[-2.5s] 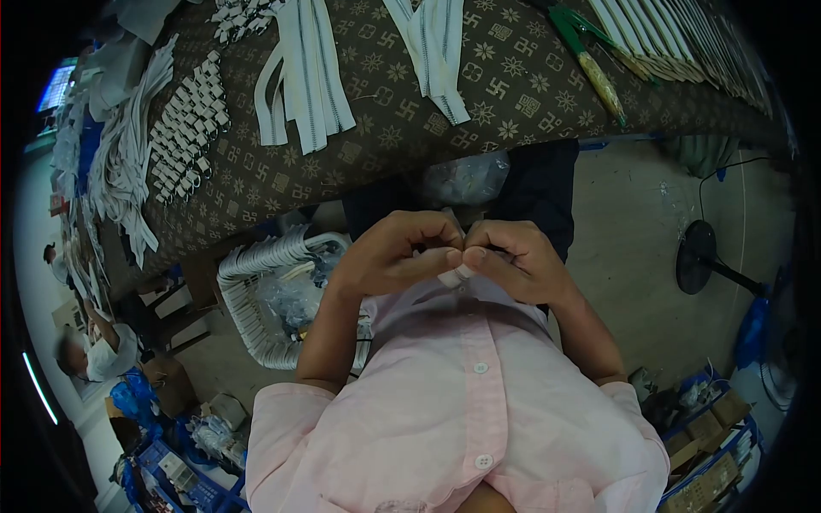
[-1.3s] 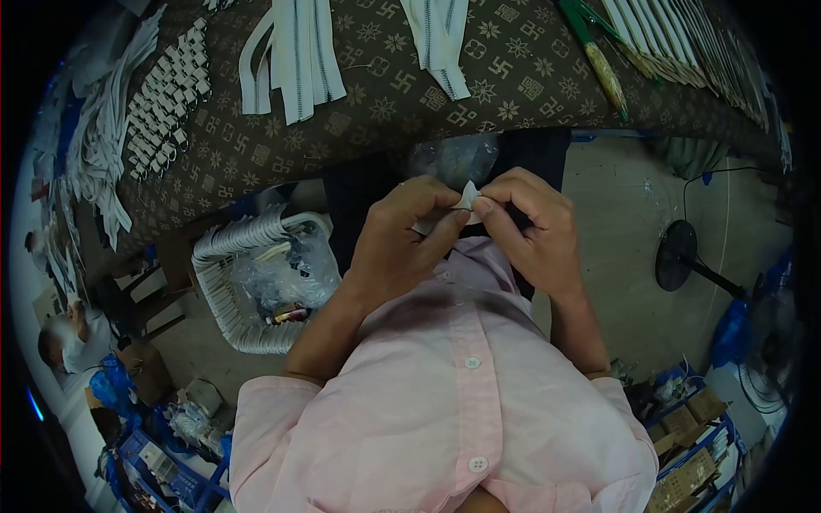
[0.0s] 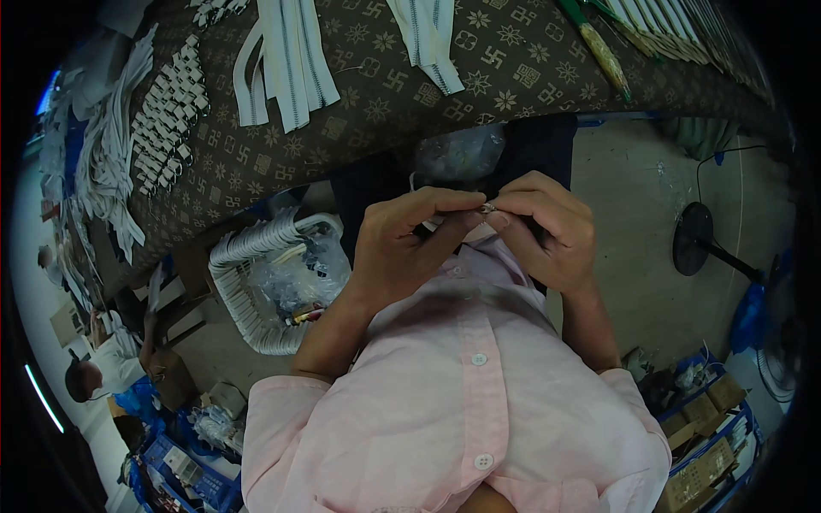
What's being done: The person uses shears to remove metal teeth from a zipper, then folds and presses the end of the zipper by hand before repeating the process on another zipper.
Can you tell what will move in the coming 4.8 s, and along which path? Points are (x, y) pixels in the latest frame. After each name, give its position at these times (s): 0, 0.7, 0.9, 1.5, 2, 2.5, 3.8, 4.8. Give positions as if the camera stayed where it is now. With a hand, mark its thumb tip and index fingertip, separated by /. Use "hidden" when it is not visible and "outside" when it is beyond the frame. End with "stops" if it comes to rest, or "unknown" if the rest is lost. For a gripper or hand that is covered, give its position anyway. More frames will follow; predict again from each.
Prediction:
green-handled shears: (590, 23) (590, 23) (590, 23) (590, 23) (590, 23) (590, 23) (501, 196) (487, 213)
white zipper: (485, 212) (495, 208) (492, 203) (478, 208) (484, 201) (482, 211) (409, 155) (404, 170)
left hand: (474, 222)/(476, 198) (488, 223)/(488, 199) (483, 220)/(484, 195) (473, 207)/(472, 205) (484, 210)/(480, 197) (485, 225)/(482, 226) (425, 158)/(437, 157) (418, 172)/(425, 174)
right hand: (491, 215)/(499, 207) (502, 209)/(508, 206) (501, 206)/(505, 202) (489, 209)/(494, 199) (501, 194)/(498, 194) (501, 179)/(504, 174) (515, 247)/(527, 195) (524, 267)/(524, 216)

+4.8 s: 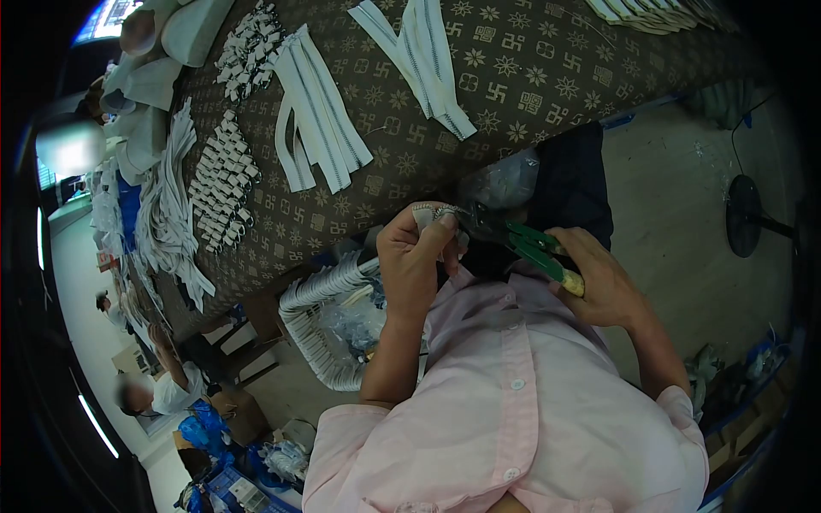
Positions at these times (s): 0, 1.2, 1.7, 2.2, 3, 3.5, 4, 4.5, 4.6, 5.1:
green-handled shears: (520, 240) (545, 239) (535, 218) (518, 184) (519, 175) (530, 237) stops
white zipper: (434, 217) (455, 213) (469, 217) (497, 273) (434, 224) (427, 219) (430, 220) stops
left hand: (445, 216)/(453, 217) (466, 211)/(477, 215) (479, 215)/(495, 197) (459, 244)/(501, 199) (436, 244)/(464, 228) (441, 221)/(449, 216) (441, 219)/(452, 220) stops
right hand: (562, 286)/(553, 237) (587, 274)/(591, 226) (526, 281)/(530, 231) (520, 271)/(493, 230) (521, 275)/(494, 224) (562, 284)/(549, 226) (569, 288)/(557, 227) (570, 286)/(553, 225) (571, 285)/(554, 224) (571, 285)/(552, 234)

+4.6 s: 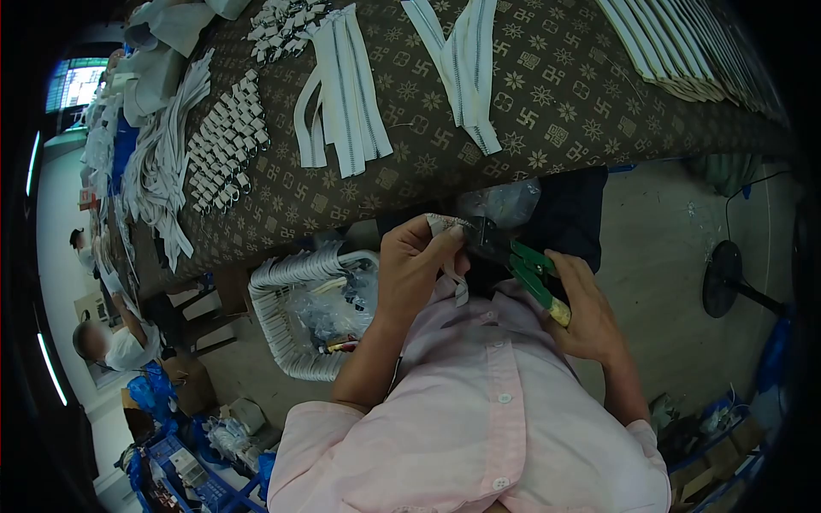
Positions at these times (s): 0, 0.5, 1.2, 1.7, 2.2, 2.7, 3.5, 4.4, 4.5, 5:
green-handled shears: (521, 262) (523, 263) (517, 275) (555, 267) (523, 267) (520, 266) (520, 272) (556, 265) (556, 264) (589, 213)
white zipper: (445, 227) (446, 224) (454, 224) (423, 224) (442, 223) (441, 223) (449, 225) (425, 234) (428, 237) (368, 224)
left hand: (455, 227)/(465, 232) (459, 226)/(467, 233) (463, 226)/(464, 232) (432, 232)/(432, 241) (452, 229)/(456, 237) (454, 227)/(457, 236) (466, 233)/(459, 234) (418, 243)/(439, 247) (420, 245)/(444, 250) (329, 216)/(368, 185)
right hand: (558, 312)/(554, 253) (558, 313)/(551, 262) (539, 322)/(534, 287) (571, 318)/(569, 273) (555, 315)/(553, 261) (550, 314)/(543, 265) (542, 321)/(536, 280) (562, 311)/(572, 267) (561, 307)/(570, 260) (615, 254)/(634, 202)

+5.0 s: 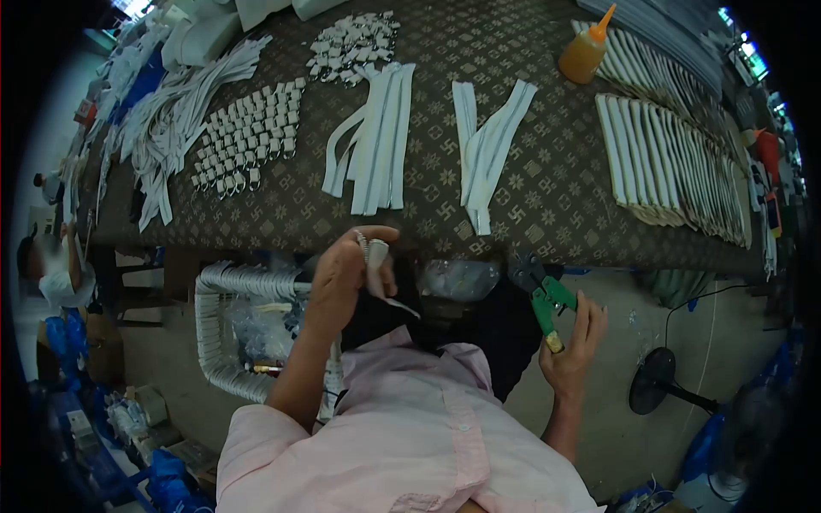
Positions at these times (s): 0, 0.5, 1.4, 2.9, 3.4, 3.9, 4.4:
green-handled shears: (545, 298) (595, 199) stops
white zipper: (375, 260) (381, 116) (383, 135) stops
white zipper: (468, 147) (468, 147) (475, 140) (498, 170) (389, 277) (369, 254) (441, 247)
pair of white zippers: (494, 147) (494, 147) (498, 146) (508, 190) (600, 170) (530, 140) (525, 147)
left hand: (359, 242)/(392, 229) (386, 58)/(386, 52) (477, 104)/(468, 91) (462, 119)/(485, 151) (303, 235)/(353, 244) (332, 234)/(369, 216) (433, 260)/(463, 248)
right hand: (559, 333)/(583, 295) (596, 241)/(632, 212) (506, 117)/(525, 98) (509, 124)/(500, 107) (631, 156)/(637, 145) (531, 101)/(533, 90) (524, 143)/(526, 129)

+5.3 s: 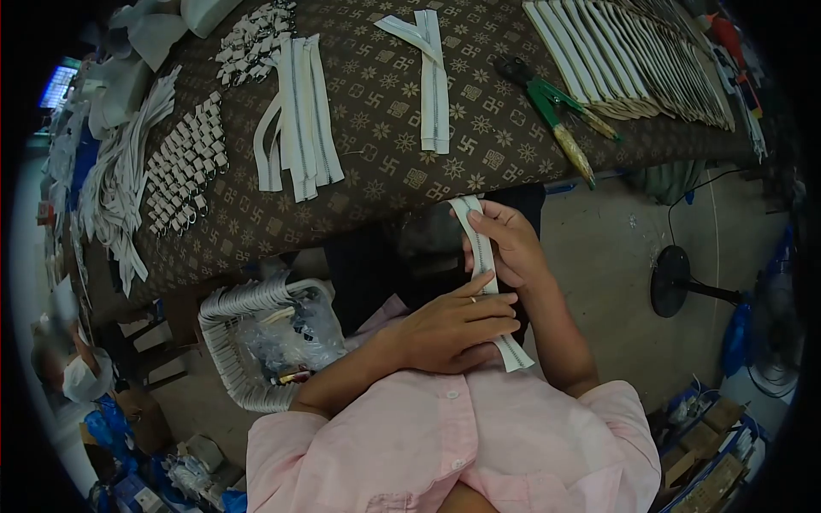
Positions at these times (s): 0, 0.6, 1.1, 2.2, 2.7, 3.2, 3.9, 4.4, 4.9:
white zipper: (485, 272) (444, 275) (437, 267) (432, 260) (430, 271) (428, 279) (432, 290) (435, 292) (438, 292)
left hand: (496, 349)/(515, 327) (425, 249)/(430, 242) (417, 250)/(419, 241) (421, 260)/(426, 247) (419, 274)/(420, 264) (409, 284)/(416, 275) (425, 277)/(421, 274) (432, 278)/(424, 277) (434, 283)/(427, 283)
right hand: (472, 214)/(455, 214) (456, 281)/(453, 281) (442, 266)/(442, 258) (442, 266)/(440, 256) (436, 279)/(438, 267) (436, 282)/(436, 270) (437, 284)/(438, 274) (442, 285)/(444, 276) (448, 282)/(445, 280)

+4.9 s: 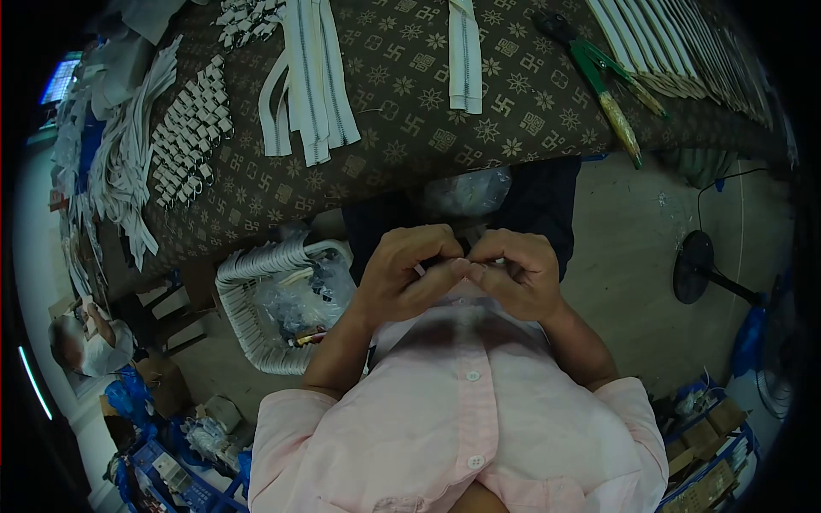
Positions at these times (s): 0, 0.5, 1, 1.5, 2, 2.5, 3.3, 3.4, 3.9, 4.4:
white zipper: (466, 276) (460, 274) (454, 241) (456, 247) (457, 219) (450, 216) (486, 221) (483, 221) (473, 222) (462, 253)
left hand: (461, 266)/(454, 264) (453, 268)/(448, 265) (449, 249)/(447, 242) (455, 256)/(453, 243) (454, 224)/(464, 225) (455, 220)/(456, 214) (481, 228)/(486, 223) (475, 229)/(484, 221) (471, 228)/(474, 225) (448, 265)/(446, 253)
right hand: (477, 264)/(474, 262) (469, 268)/(469, 265) (461, 258)/(460, 234) (471, 248)/(476, 240) (484, 215)/(475, 213) (479, 216)/(477, 222) (503, 238)/(499, 245) (507, 232)/(500, 242) (488, 220)/(489, 214) (476, 260)/(482, 253)

